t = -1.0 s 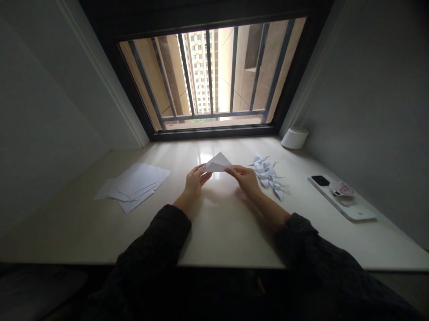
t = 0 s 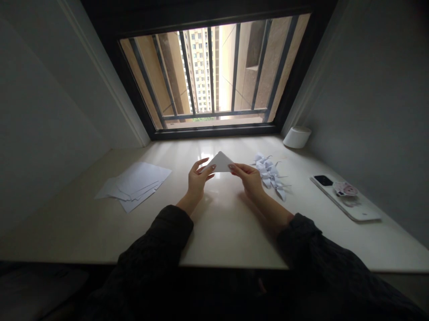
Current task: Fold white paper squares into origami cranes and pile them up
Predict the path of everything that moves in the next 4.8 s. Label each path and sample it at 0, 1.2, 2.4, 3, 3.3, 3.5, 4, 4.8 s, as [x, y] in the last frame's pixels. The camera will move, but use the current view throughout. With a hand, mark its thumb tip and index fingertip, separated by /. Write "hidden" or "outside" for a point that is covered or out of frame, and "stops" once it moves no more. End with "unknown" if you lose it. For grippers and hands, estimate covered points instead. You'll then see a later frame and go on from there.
small white paper square: [221, 163] [221, 174] [220, 179] [221, 180] [220, 174] [224, 170] [225, 170] [221, 170]
left hand: [215, 167]/[209, 160] [221, 170]/[218, 160] [220, 172]/[219, 167] [221, 175]/[220, 171] [217, 169]/[216, 171] [218, 169]/[217, 173] [218, 169]/[216, 176] [214, 168]/[211, 177]
right hand: [231, 167]/[230, 164] [226, 172]/[225, 164] [224, 175]/[223, 168] [225, 174]/[223, 170] [224, 172]/[228, 164] [221, 174]/[223, 173] [221, 173]/[226, 178] [223, 175]/[226, 181]

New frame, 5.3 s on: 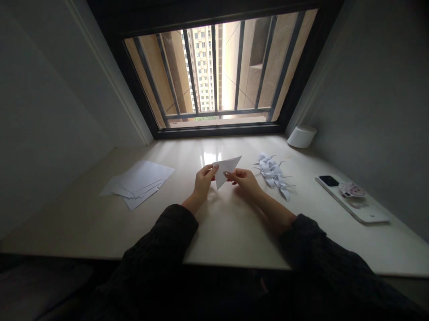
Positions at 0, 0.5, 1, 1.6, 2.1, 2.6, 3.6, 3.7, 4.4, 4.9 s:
small white paper square: [225, 169] [225, 166] [226, 171] [225, 167] [222, 172] [227, 161] [221, 168] stops
left hand: [219, 166]/[219, 169] [226, 174]/[226, 177] [228, 178]/[226, 181] [223, 172]/[222, 177] [217, 172]/[215, 174] [220, 169]/[216, 163] [205, 159]/[208, 158] [203, 159]/[207, 158] [199, 162]/[204, 162] [204, 159]/[205, 152]
right hand: [225, 173]/[231, 181] [228, 171]/[230, 178] [239, 162]/[242, 170] [243, 160]/[239, 169] [226, 176]/[228, 175] [228, 170]/[230, 174] [221, 181]/[222, 186] [221, 180]/[222, 185] [220, 181]/[220, 185] [223, 178]/[224, 184]

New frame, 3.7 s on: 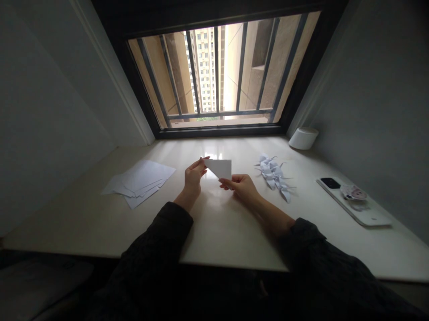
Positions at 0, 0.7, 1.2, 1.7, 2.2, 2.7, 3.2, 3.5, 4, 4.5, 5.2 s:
small white paper square: [222, 169] [219, 169] [221, 167] [222, 168] [224, 177] [218, 164] [223, 161] [224, 161] [227, 158] [229, 155] [220, 162]
left hand: [204, 158]/[208, 157] [199, 162]/[204, 162] [204, 158]/[206, 152] [217, 166]/[216, 164] [219, 169]/[216, 171] [208, 160]/[209, 162] [207, 159]/[208, 162] [207, 160]/[208, 164] [210, 161]/[210, 163] [212, 162]/[211, 164] [215, 164]/[211, 156]
right hand: [221, 180]/[222, 185] [220, 181]/[220, 185] [223, 178]/[224, 184] [222, 180]/[223, 182] [230, 174]/[231, 164] [230, 172]/[234, 172] [239, 163]/[238, 166] [242, 161]/[241, 168] [242, 160]/[242, 164] [246, 157]/[246, 163] [234, 167]/[235, 167]

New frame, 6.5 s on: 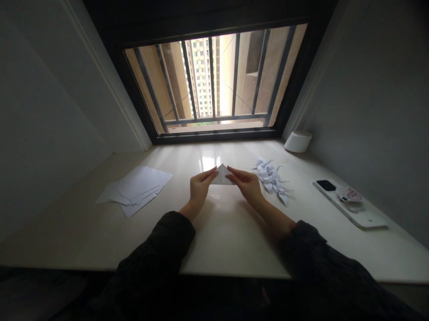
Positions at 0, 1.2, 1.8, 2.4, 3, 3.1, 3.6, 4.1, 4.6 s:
left hand: [218, 173]/[215, 168] [222, 175]/[220, 178] [218, 172]/[216, 180] [227, 180]/[226, 181] [226, 180]/[225, 182] [226, 180]/[225, 182] [227, 180]/[225, 182] [227, 181]/[226, 182] [220, 180]/[215, 183]
right hand: [228, 176]/[228, 168] [225, 176]/[224, 180] [225, 177]/[226, 182] [229, 174]/[228, 178] [239, 165]/[239, 171] [240, 165]/[239, 171] [244, 164]/[241, 170] [253, 162]/[245, 161] [225, 183]/[227, 173]

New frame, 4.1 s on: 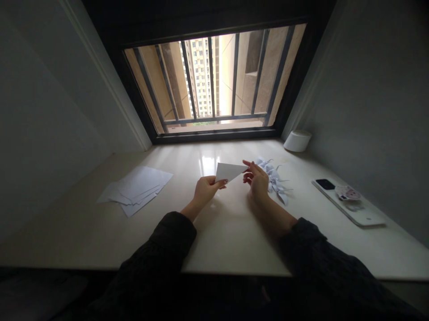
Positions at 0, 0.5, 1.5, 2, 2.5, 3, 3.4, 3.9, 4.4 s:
small white paper square: [227, 171] [223, 176] [226, 173] [221, 176] [221, 174] [219, 175] [222, 172] [223, 172] [216, 176]
left hand: [227, 180]/[226, 182] [221, 180]/[215, 182] [218, 172]/[218, 174] [204, 166]/[204, 174] [203, 165]/[201, 175] [200, 166]/[200, 174] [201, 163]/[202, 165] [216, 171]/[215, 168] [210, 168]/[209, 170]
right hand: [253, 161]/[245, 161] [225, 182]/[228, 173] [222, 185]/[222, 190] [220, 188]/[220, 192] [220, 186]/[219, 188] [218, 187]/[218, 190] [222, 183]/[224, 190] [223, 182]/[224, 180] [224, 191]/[224, 172]

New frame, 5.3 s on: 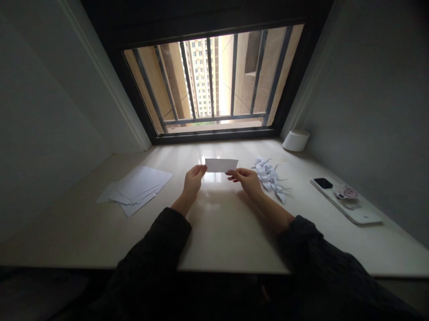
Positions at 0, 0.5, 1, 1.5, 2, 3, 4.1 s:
small white paper square: [221, 165] [222, 164] [222, 164] [222, 168] [221, 173] stops
left hand: [207, 166]/[208, 168] [212, 167]/[210, 170] [214, 170]/[205, 167] [218, 174]/[209, 160] [219, 174]/[217, 166] [218, 174]/[217, 167] [216, 172]/[213, 166]
right hand: [229, 171]/[228, 174] [232, 168]/[232, 171] [233, 168]/[233, 170] [233, 168]/[237, 165] [227, 174]/[228, 166] [228, 172]/[230, 162] [222, 177]/[223, 181]

